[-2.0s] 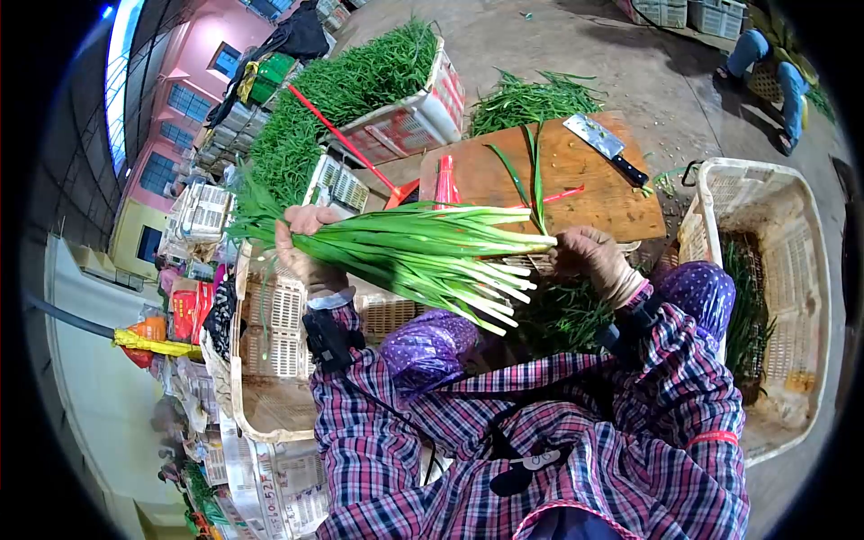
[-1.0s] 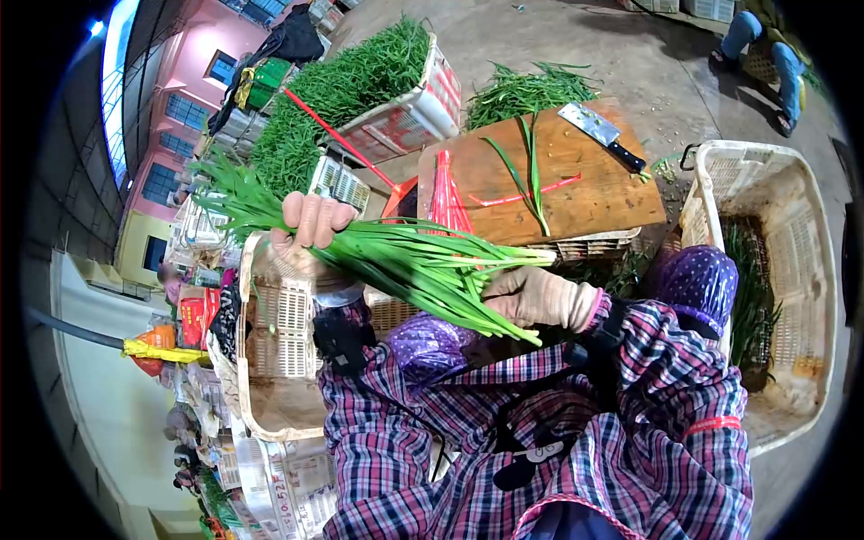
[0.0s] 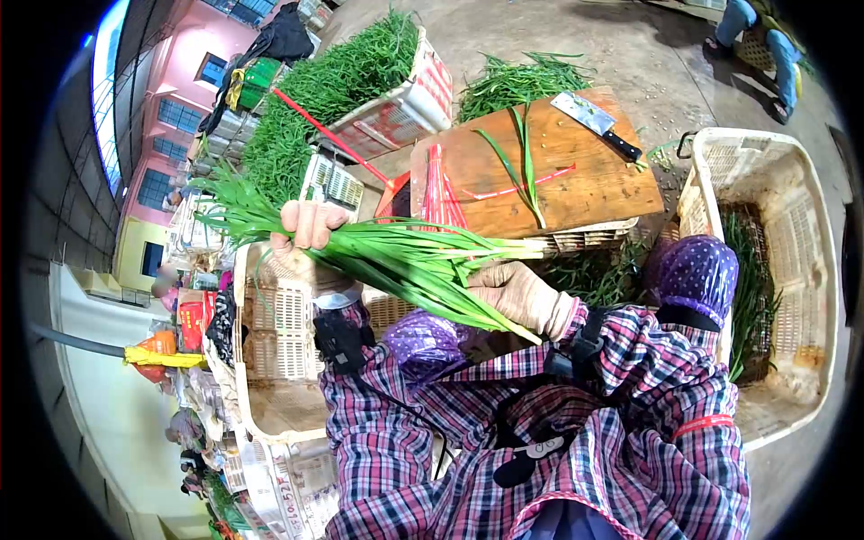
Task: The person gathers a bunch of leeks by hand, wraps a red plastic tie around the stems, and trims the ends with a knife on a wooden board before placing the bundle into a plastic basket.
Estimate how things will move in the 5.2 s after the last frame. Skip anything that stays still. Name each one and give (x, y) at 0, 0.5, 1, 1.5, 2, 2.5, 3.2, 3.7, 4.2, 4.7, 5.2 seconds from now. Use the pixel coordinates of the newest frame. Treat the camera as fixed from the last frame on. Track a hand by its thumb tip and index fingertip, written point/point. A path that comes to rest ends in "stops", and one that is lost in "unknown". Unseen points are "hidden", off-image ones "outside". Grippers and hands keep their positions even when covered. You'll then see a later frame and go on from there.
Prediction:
bunch of green leeks: (385, 256) (381, 255) (373, 254) (392, 251) (398, 252) (382, 253) (551, 59) (601, 196) (577, 170) (575, 202) (577, 201)
left hand: (275, 225)/(288, 231) (283, 217)/(291, 232) (264, 235)/(273, 239) (285, 208)/(300, 210) (289, 218)/(299, 217) (274, 216)/(281, 219) (576, 80)/(549, 87) (467, 188)/(482, 176) (551, 257)/(572, 260) (569, 270)/(572, 265) (558, 259)/(573, 264)
right hand: (464, 294)/(463, 291) (484, 275)/(490, 285) (575, 283)/(575, 255) (500, 242)/(502, 217) (559, 212)/(548, 213) (591, 282)/(585, 210) (547, 188)/(539, 146) (618, 160)/(581, 141) (579, 155)/(554, 152) (569, 252)/(580, 250) (583, 262)/(589, 261)

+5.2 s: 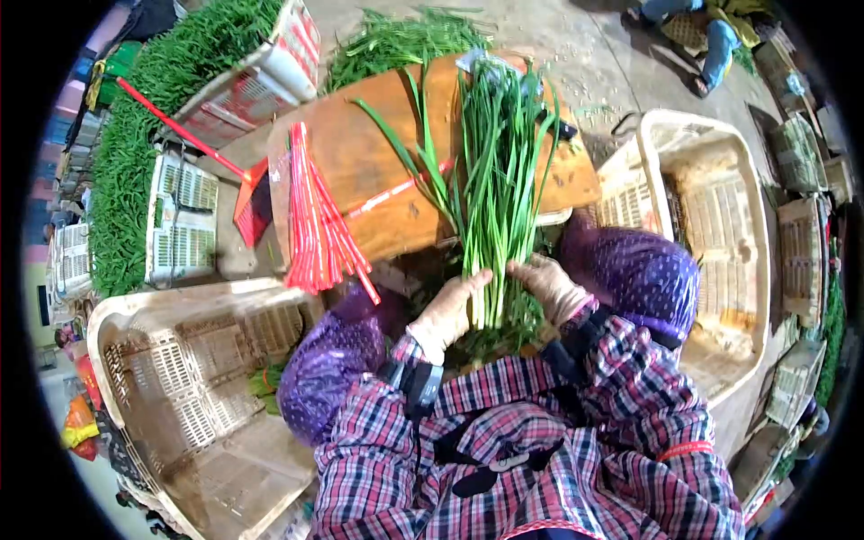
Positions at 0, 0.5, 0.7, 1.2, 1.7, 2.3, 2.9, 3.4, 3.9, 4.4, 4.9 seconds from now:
bunch of green leeks: (497, 189) (496, 191) (495, 198) (498, 181) (496, 149) (466, 197) (482, 218) (493, 242) (497, 233) (491, 222) (504, 208)
left hand: (485, 270)/(499, 269) (502, 288)/(510, 281) (501, 286)/(511, 279) (502, 286)/(504, 291) (456, 303)/(453, 291) (401, 357)/(387, 331) (425, 381)/(415, 358) (430, 393)/(422, 367) (425, 393)/(420, 372) (426, 403)/(423, 378) (429, 408)/(421, 384)
right hand: (507, 261)/(510, 255) (501, 261)/(498, 260) (504, 259)/(498, 265) (502, 261)/(490, 265) (495, 297)/(481, 271) (804, 291)/(790, 265) (719, 316)/(721, 303) (636, 272)/(628, 251) (580, 309)/(586, 283) (544, 324)/(542, 297) (567, 348)/(557, 326)

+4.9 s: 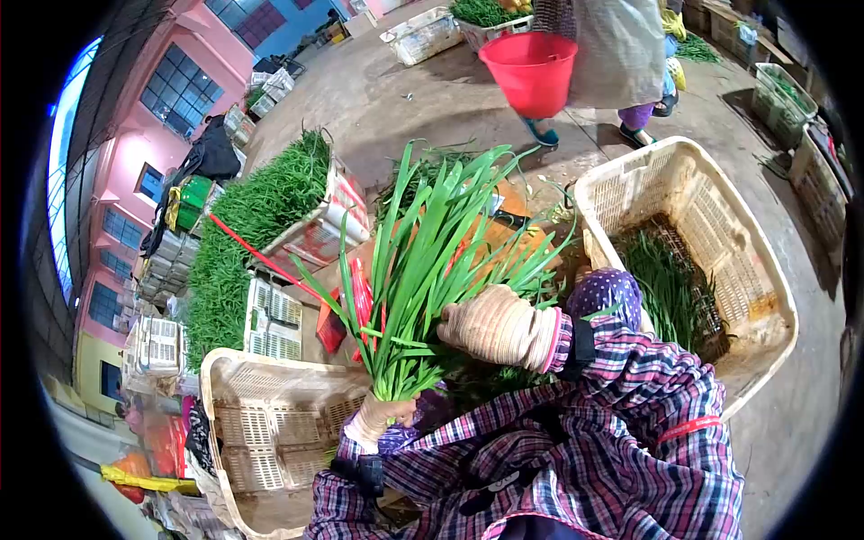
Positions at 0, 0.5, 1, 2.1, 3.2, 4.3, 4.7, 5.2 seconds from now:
bunch of green leeks: (425, 277) (425, 288) (421, 304) (445, 314) (433, 308) (426, 324) (426, 319) (430, 326)
left hand: (415, 402)/(414, 391) (405, 402)/(408, 394) (404, 409)/(403, 400) (410, 423)/(414, 407) (414, 425)/(415, 415) (408, 427)/(412, 413) (408, 429)/(412, 421) (411, 435)/(413, 423)
right hand: (464, 338)/(460, 329) (469, 318)/(485, 310) (500, 318)/(506, 314) (515, 296)/(503, 284) (492, 329)/(478, 326) (495, 299)/(490, 274) (470, 305)/(465, 294) (476, 324)/(471, 310)

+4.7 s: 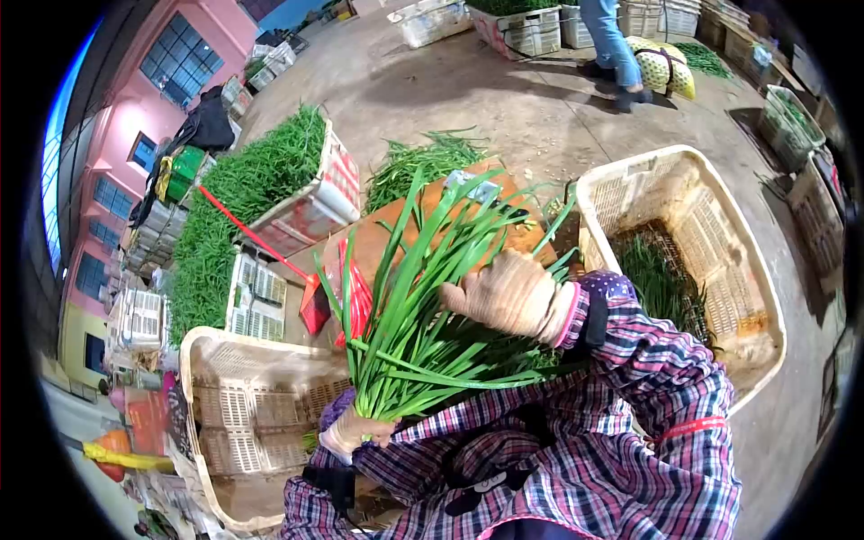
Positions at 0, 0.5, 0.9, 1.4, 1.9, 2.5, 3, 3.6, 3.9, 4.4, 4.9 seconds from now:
bunch of green leeks: (419, 310) (422, 318) (426, 329) (407, 315) (398, 278) (399, 277) (406, 284) (394, 277) (418, 261) (414, 286) (419, 282)
left hand: (393, 424)/(397, 415) (395, 429)/(397, 416) (397, 428)/(402, 417) (379, 419)/(383, 409) (368, 380)/(379, 373) (388, 378)/(396, 369) (393, 391)/(395, 378) (341, 348)/(340, 334) (340, 304)/(336, 285) (326, 288)/(331, 275) (323, 298)/(324, 291)
right hand: (468, 300)/(462, 287) (472, 320)/(467, 305) (479, 325)/(467, 307) (612, 201)/(607, 183) (736, 455)/(735, 455) (617, 391)/(618, 377) (448, 345)/(457, 332) (704, 285)/(710, 287) (767, 446)/(761, 450) (655, 483)/(660, 480) (378, 415)/(370, 372)

